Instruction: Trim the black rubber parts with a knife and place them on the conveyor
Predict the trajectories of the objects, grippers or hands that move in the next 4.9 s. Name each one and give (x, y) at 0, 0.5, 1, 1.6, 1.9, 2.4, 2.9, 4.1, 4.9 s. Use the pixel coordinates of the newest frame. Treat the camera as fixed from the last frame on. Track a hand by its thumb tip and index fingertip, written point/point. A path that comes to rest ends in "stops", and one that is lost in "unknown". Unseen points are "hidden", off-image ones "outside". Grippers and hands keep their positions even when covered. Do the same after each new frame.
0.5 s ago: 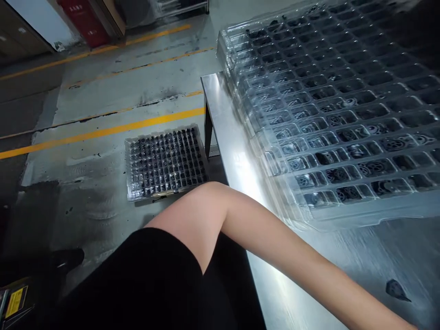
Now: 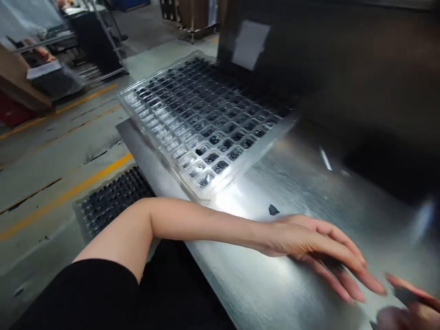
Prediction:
utility knife: hidden outside outside outside outside outside outside outside (386, 278)
black rubber part: hidden hidden (383, 266) (385, 277) (387, 284) (400, 285) (394, 278) (374, 248) (409, 265)
left hand: (370, 269)/(362, 266) (429, 304)/(385, 280) (400, 287)/(387, 259) (401, 300)/(383, 267) (416, 289)/(382, 273) (409, 296)/(397, 275) (419, 301)/(394, 270) (401, 275)/(365, 240) (416, 273)/(413, 262)

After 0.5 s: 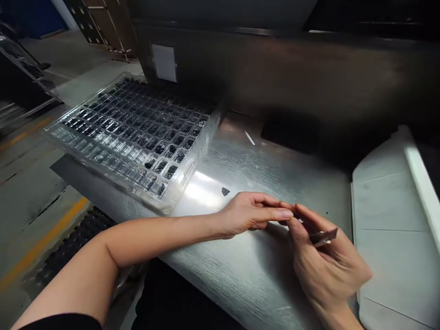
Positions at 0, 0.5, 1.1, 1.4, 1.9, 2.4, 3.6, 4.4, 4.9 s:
utility knife: (322, 237) (354, 224) (342, 222) (341, 223) (345, 222) (338, 219) (325, 210) (292, 211) (295, 211)
black rubber part: hidden (287, 203) (290, 211) (292, 214) (296, 212) (293, 209) (279, 194) (293, 197) (296, 198)
left hand: (302, 217)/(293, 212) (295, 213)/(289, 198) (298, 222)/(289, 204) (299, 211)/(289, 208) (298, 217)/(294, 205) (303, 217)/(294, 203) (292, 205)/(277, 190) (295, 200)/(295, 194) (297, 202)/(298, 196)
right hand: (287, 216)/(296, 206) (310, 211)/(305, 202) (301, 212)/(292, 211) (303, 212)/(291, 212) (309, 213)/(297, 217) (305, 213)/(295, 219) (342, 221)/(293, 218) (298, 213)/(285, 221) (300, 214)/(288, 222)

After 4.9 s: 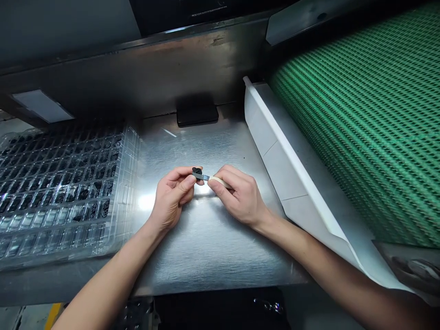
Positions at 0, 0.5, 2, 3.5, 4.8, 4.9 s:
utility knife: (210, 179) (210, 179) (218, 172) (232, 165) (228, 166) (227, 166)
black rubber part: (197, 171) (196, 172) (183, 168) (199, 192) hidden hidden
black rubber part: hidden hidden (181, 192) (208, 184) stops
left hand: (196, 174)/(200, 168) (196, 175)/(198, 169) (182, 167)/(188, 171) (203, 177)/(207, 183) (211, 185)/(212, 175) (210, 185)/(212, 174)
right hand: (210, 180)/(214, 189) (210, 180)/(215, 189) (219, 176)/(217, 187) (209, 176)/(214, 185) stops

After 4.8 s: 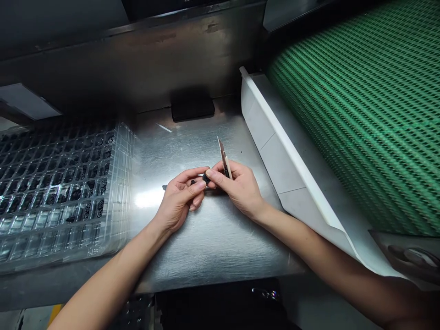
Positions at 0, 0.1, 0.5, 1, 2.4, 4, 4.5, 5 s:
utility knife: (225, 160) (224, 160) (223, 160) (206, 175) (207, 171) hidden hidden (197, 183)
black rubber part: (206, 178) (206, 177) (202, 173) (193, 168) (189, 166) hidden hidden hidden
left hand: (208, 180)/(209, 170) (207, 180)/(209, 169) (204, 176)/(203, 167) (196, 173)/(195, 161) (192, 170)/(192, 158) (87, 164)/(131, 170) outside (4, 228)/outside

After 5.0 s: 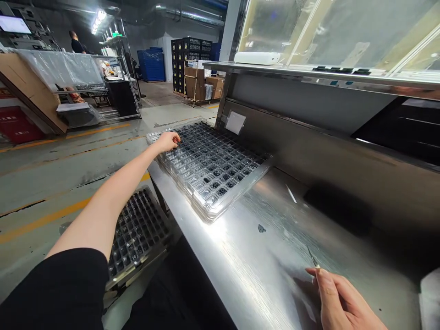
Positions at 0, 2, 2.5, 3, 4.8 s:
utility knife: (316, 263) hidden hidden hidden (336, 283)
left hand: (178, 149)/(179, 144) (174, 140)/(177, 138) (209, 157)/(214, 160) (273, 241)/(282, 247) (262, 244)/(272, 250)

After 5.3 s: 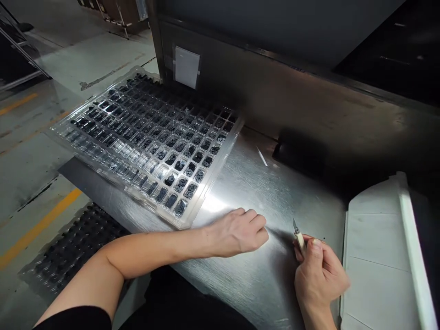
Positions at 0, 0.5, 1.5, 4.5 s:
utility knife: (299, 237) (296, 234) (285, 226) hidden
left hand: (248, 226)/(253, 229) (247, 230)/(254, 224) (250, 230)/(253, 225) (142, 223)/(151, 204)
right hand: (314, 239)/(297, 237) (310, 237)/(294, 235) (295, 233)/(287, 229) unknown

